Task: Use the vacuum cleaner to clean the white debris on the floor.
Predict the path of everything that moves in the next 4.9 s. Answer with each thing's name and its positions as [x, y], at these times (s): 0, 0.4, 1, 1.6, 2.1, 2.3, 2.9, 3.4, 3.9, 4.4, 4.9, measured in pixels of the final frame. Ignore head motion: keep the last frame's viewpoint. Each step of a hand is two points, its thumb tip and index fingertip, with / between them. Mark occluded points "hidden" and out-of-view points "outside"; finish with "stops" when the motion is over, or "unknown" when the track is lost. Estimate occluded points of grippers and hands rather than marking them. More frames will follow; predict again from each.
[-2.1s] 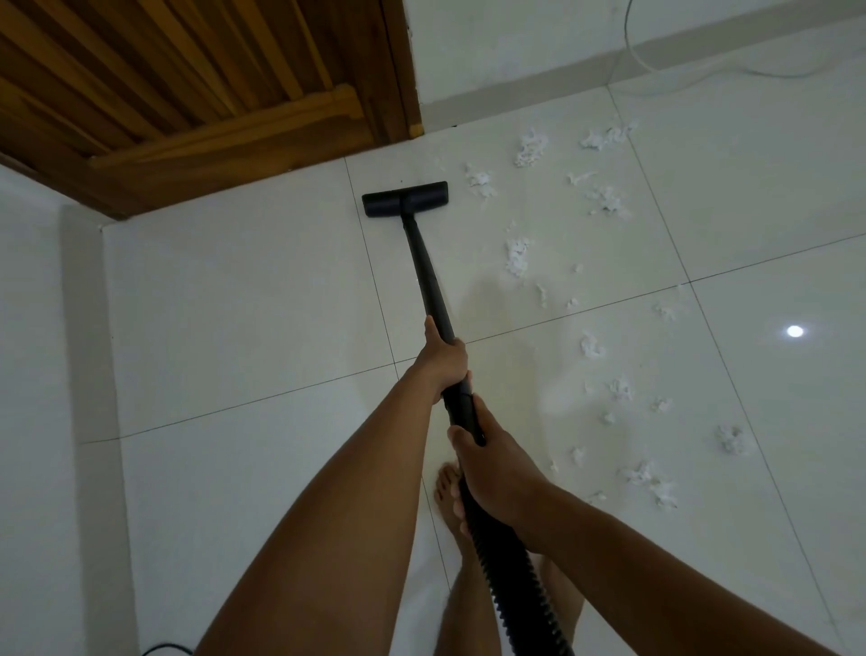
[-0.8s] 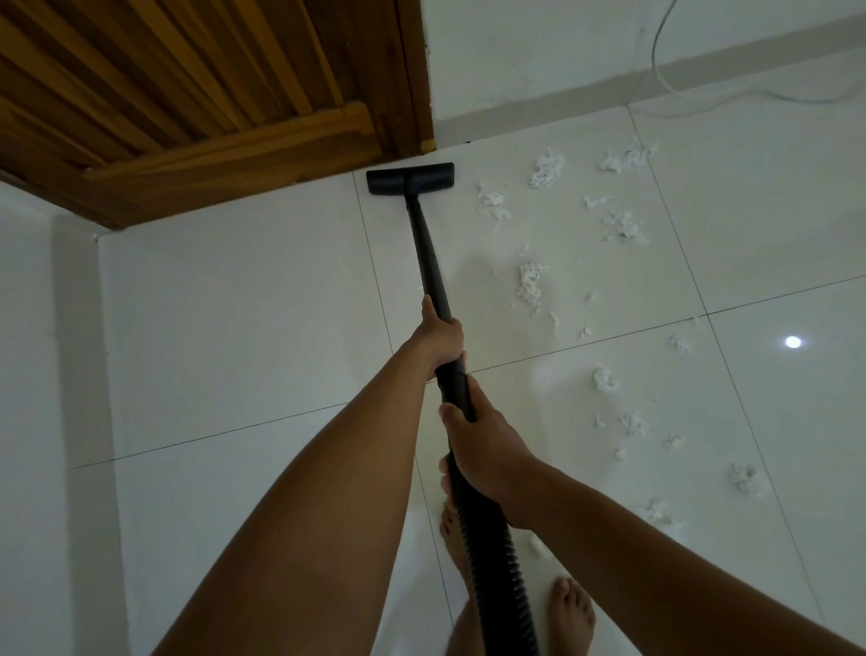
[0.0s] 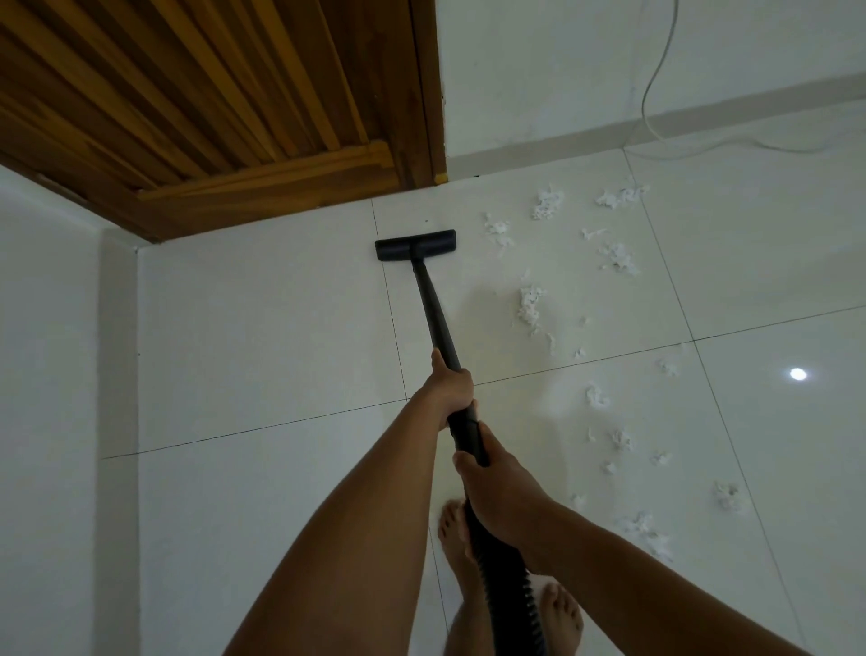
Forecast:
black vacuum cleaner wand with floor nozzle: [442, 341] [430, 311] [433, 280] [443, 318] [494, 444] [515, 506] outside outside outside outside outside
left hand: [462, 373]/[435, 348] [447, 345]/[423, 319] [447, 315]/[426, 289] [460, 354]/[436, 325] [507, 470]/[474, 431] [526, 529]/[492, 483] outside/[483, 631] outside outside outside outside
right hand: [461, 448]/[461, 414] [440, 409]/[441, 378] [436, 371]/[435, 348] [452, 421]/[454, 390] [526, 592]/[514, 540] outside/[539, 629] outside outside outside outside outside

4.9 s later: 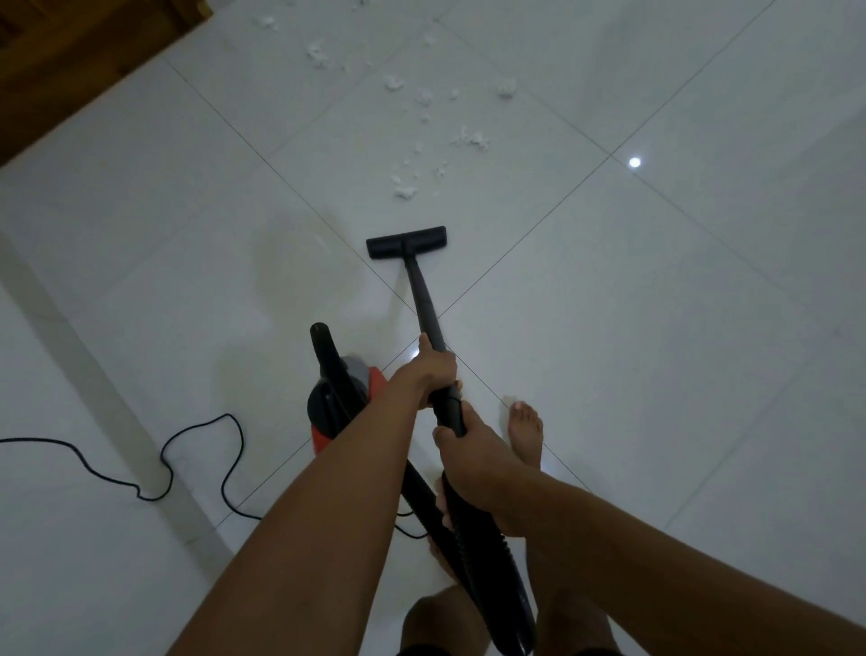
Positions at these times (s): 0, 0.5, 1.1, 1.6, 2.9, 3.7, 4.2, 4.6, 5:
black vacuum cleaner wand with floor nozzle: [430, 326] [434, 281] [441, 232] [440, 208] [448, 193] [415, 133] [401, 105] [410, 86] [420, 60]
left hand: [450, 360]/[423, 333] [452, 318]/[429, 293] [459, 270]/[434, 252] [456, 243]/[432, 227] [463, 232]/[440, 216] [433, 167]/[411, 160] [419, 138]/[397, 134] [429, 117]/[405, 116] [442, 96]/[415, 97]
right hand: [439, 426]/[443, 401] [458, 354]/[462, 337] [456, 310]/[458, 291] [452, 281]/[456, 268] [458, 262]/[463, 249] [423, 188]/[429, 178] [409, 154]/[415, 148] [427, 132]/[430, 130] [447, 95]/[444, 97]

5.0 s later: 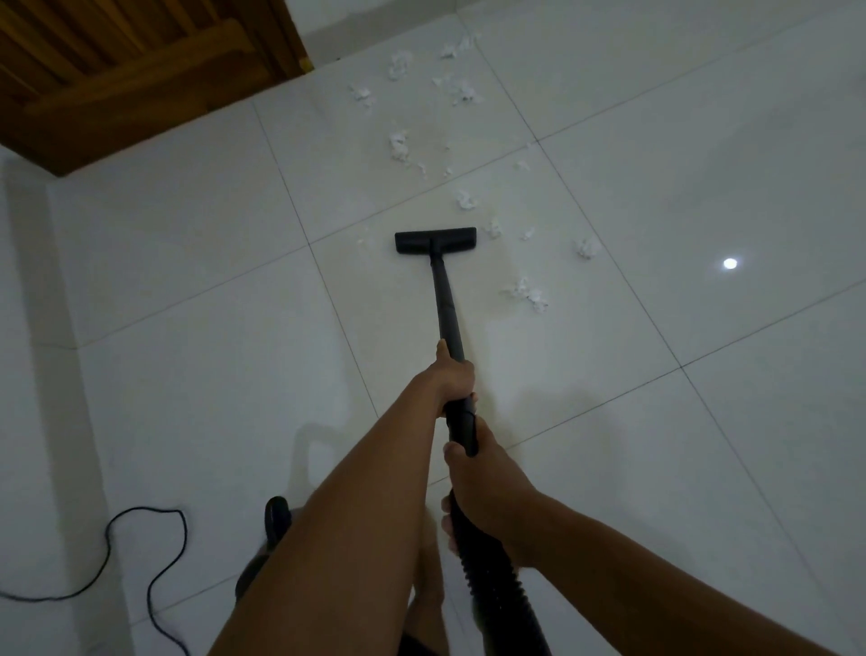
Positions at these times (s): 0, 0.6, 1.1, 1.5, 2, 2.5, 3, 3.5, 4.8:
black vacuum cleaner wand with floor nozzle: [449, 333] [433, 267] [411, 210] [408, 188] [409, 164] [407, 150] [412, 142] [415, 140] [371, 72]
left hand: [466, 367]/[442, 338] [453, 302]/[429, 282] [432, 248]/[410, 233] [427, 224]/[404, 212] [428, 200]/[405, 190] [424, 186]/[402, 177] [431, 182]/[406, 174] [438, 184]/[411, 179] [392, 109]/[371, 107]
right hand: [448, 444]/[454, 414] [438, 359]/[443, 333] [418, 283]/[425, 265] [413, 256]/[419, 242] [420, 222]/[424, 210] [421, 205]/[421, 194] [430, 192]/[426, 183] [440, 181]/[433, 179] [381, 108]/[389, 99]

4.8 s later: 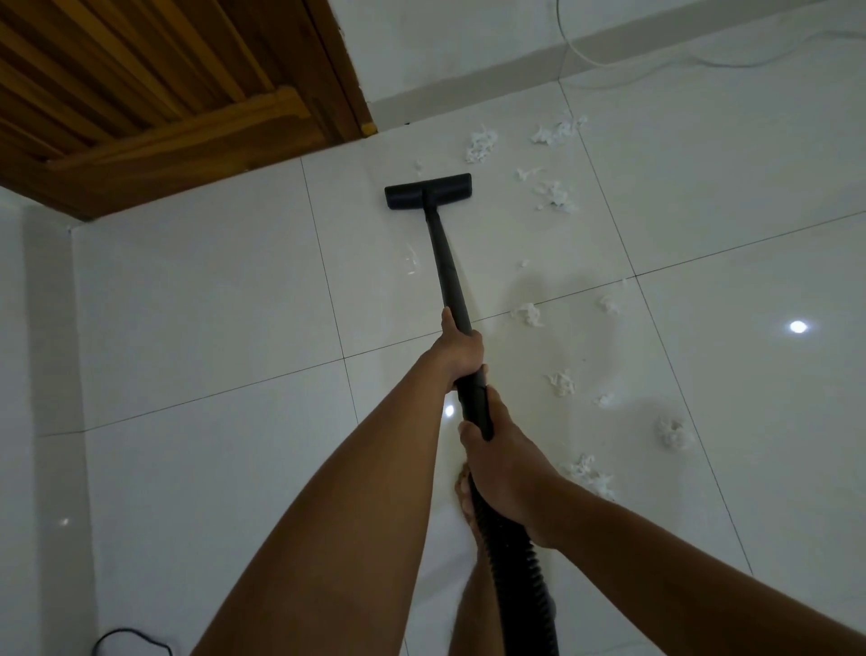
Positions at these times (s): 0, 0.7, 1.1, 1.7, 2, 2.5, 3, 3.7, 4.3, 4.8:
black vacuum cleaner wand with floor nozzle: [455, 302] [443, 261] [435, 250] [449, 340] [454, 350] [428, 263] [421, 239] [467, 424] outside outside
left hand: [473, 334]/[444, 308] [459, 293]/[435, 270] [452, 281]/[428, 259] [469, 373]/[441, 342] [475, 379]/[446, 349] [449, 300]/[424, 275] [439, 276]/[418, 253] [488, 455]/[456, 410] outside/[461, 598] outside
right hand: [465, 422]/[477, 378] [451, 365]/[465, 329] [439, 349]/[451, 317] [459, 473]/[467, 420] [469, 488]/[474, 431] [433, 369]/[444, 335] [422, 340]/[430, 312] [492, 593]/[484, 531] outside outside

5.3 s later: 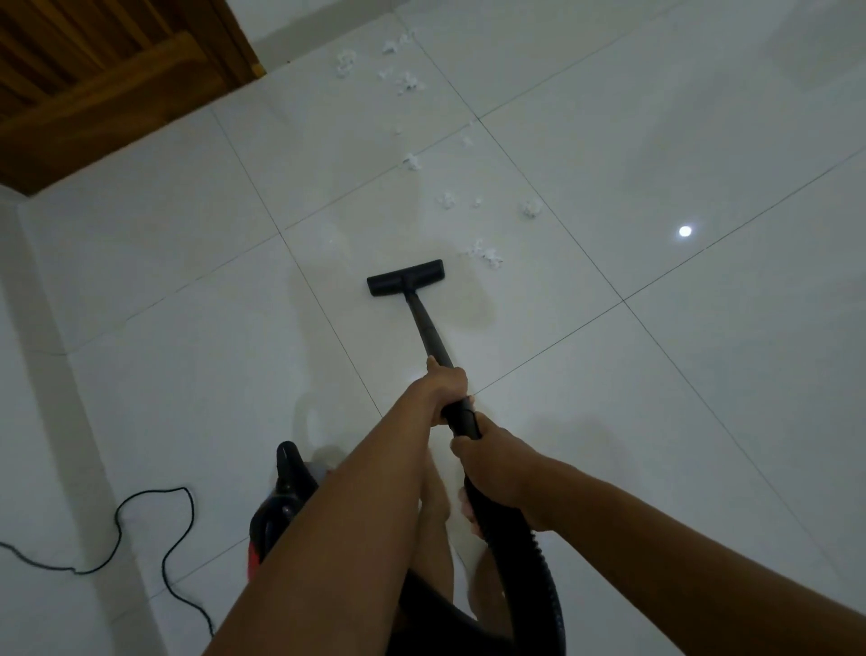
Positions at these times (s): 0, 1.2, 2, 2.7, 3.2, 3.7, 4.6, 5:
black vacuum cleaner wand with floor nozzle: [434, 348] [433, 276] [418, 226] [430, 204] [433, 221] [424, 221] [403, 165] [398, 144]
left hand: [458, 384]/[433, 358] [450, 310]/[426, 290] [436, 259]/[415, 244] [445, 233]/[424, 225] [446, 248]/[424, 238] [436, 243]/[416, 231] [416, 195]/[399, 184] [412, 172]/[396, 161]
right hand: [447, 440]/[451, 420] [438, 359]/[443, 342] [421, 293]/[432, 282] [437, 265]/[448, 246] [441, 284]/[449, 265] [428, 280]/[436, 261] [400, 220]/[415, 211] [397, 194]/[406, 185]

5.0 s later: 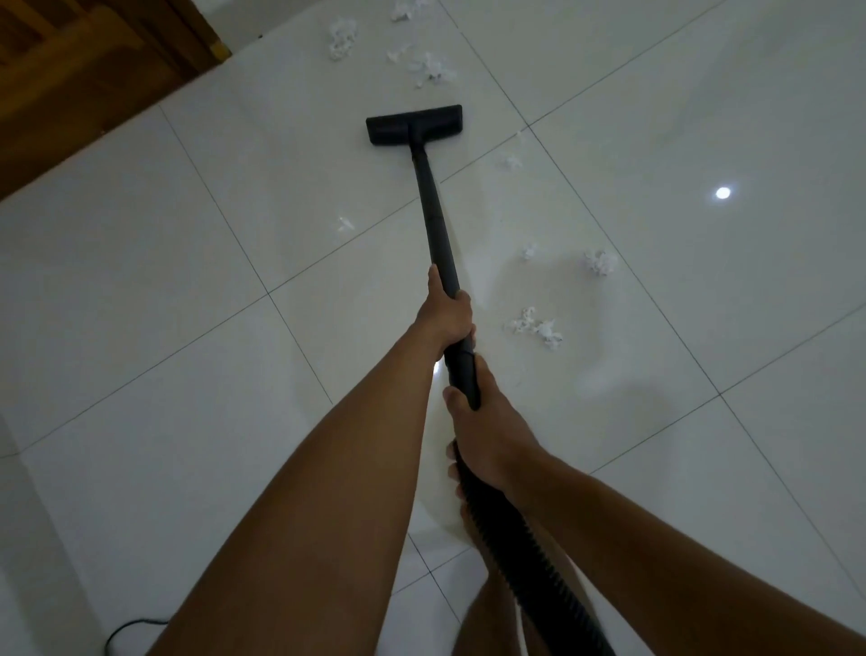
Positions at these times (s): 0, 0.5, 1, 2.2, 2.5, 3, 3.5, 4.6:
black vacuum cleaner wand with floor nozzle: [442, 265] [442, 215] [460, 201] [441, 85] [433, 76] [406, 105] [382, 80] [350, 26]
left hand: [461, 297]/[433, 266] [459, 250]/[432, 224] [481, 246]/[447, 220] [461, 134]/[430, 115] [454, 126]/[424, 108] [434, 157]/[401, 143] [412, 130]/[379, 119] [378, 78]/[351, 66]
right hand: [450, 385]/[461, 353] [448, 328]/[460, 299] [473, 320]/[480, 287] [453, 173]/[464, 159] [445, 164]/[453, 153] [430, 193]/[437, 171] [406, 160]/[415, 143] [360, 102]/[374, 89]

